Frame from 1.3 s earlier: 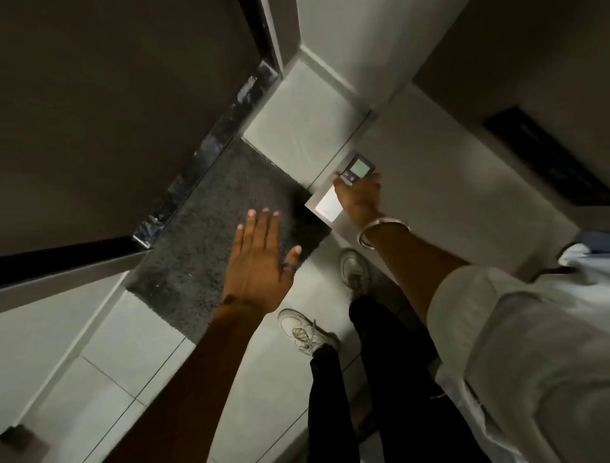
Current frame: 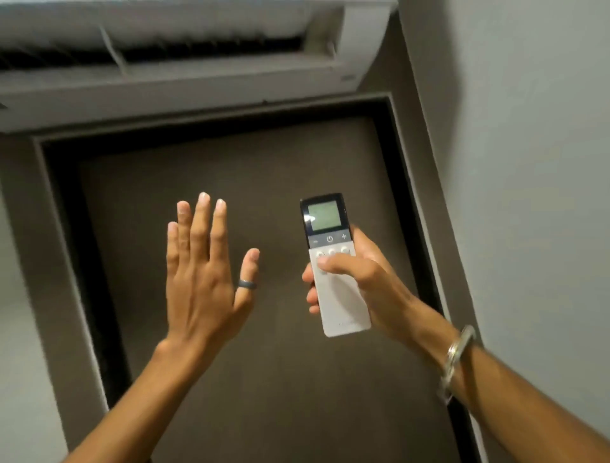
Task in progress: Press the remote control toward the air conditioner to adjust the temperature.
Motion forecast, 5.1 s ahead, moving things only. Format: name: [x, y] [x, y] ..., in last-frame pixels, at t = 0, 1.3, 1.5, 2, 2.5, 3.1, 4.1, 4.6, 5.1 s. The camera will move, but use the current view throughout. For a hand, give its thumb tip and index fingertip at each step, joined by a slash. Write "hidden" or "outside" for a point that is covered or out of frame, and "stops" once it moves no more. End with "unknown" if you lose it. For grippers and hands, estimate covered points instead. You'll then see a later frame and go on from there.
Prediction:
white air conditioner remote control: [335, 265] [292, 223] [289, 226] [288, 225] [286, 227] [293, 226] [292, 233] [295, 235] [296, 238]
left hand: [248, 251]/[211, 205] [200, 223]/[152, 171] [194, 224]/[145, 172] [192, 228]/[144, 175] [189, 229]/[141, 176] [185, 226]/[135, 172] [183, 229]/[127, 171] [184, 230]/[130, 173] [189, 227]/[137, 170]
right hand: [320, 260]/[315, 240] [281, 217]/[269, 202] [278, 217]/[267, 203] [277, 217]/[268, 203] [275, 217]/[267, 203] [282, 219]/[272, 205] [293, 198]/[275, 221] [293, 204]/[273, 227] [295, 207]/[278, 227]

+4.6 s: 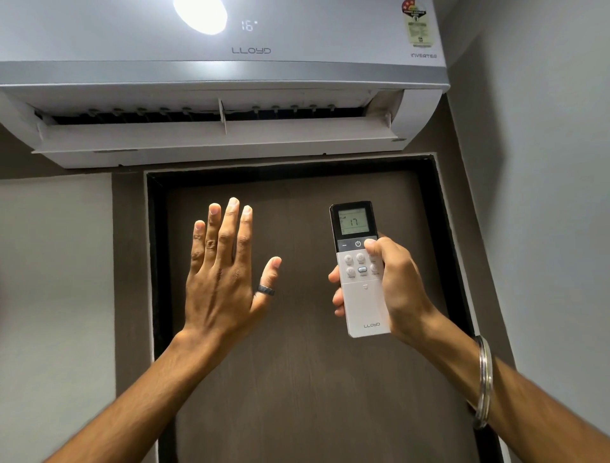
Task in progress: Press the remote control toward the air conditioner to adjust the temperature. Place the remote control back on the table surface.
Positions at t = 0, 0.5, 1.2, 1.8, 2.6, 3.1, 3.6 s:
white air conditioner remote control: [361, 269] [362, 272] [361, 273] [359, 273] outside outside outside
left hand: [272, 256]/[240, 209] [276, 254]/[244, 206] [277, 255]/[244, 209] [275, 254]/[243, 208] outside outside outside
right hand: [365, 244]/[340, 261] [366, 247]/[346, 261] [364, 250]/[346, 261] [359, 250]/[342, 260] outside outside outside

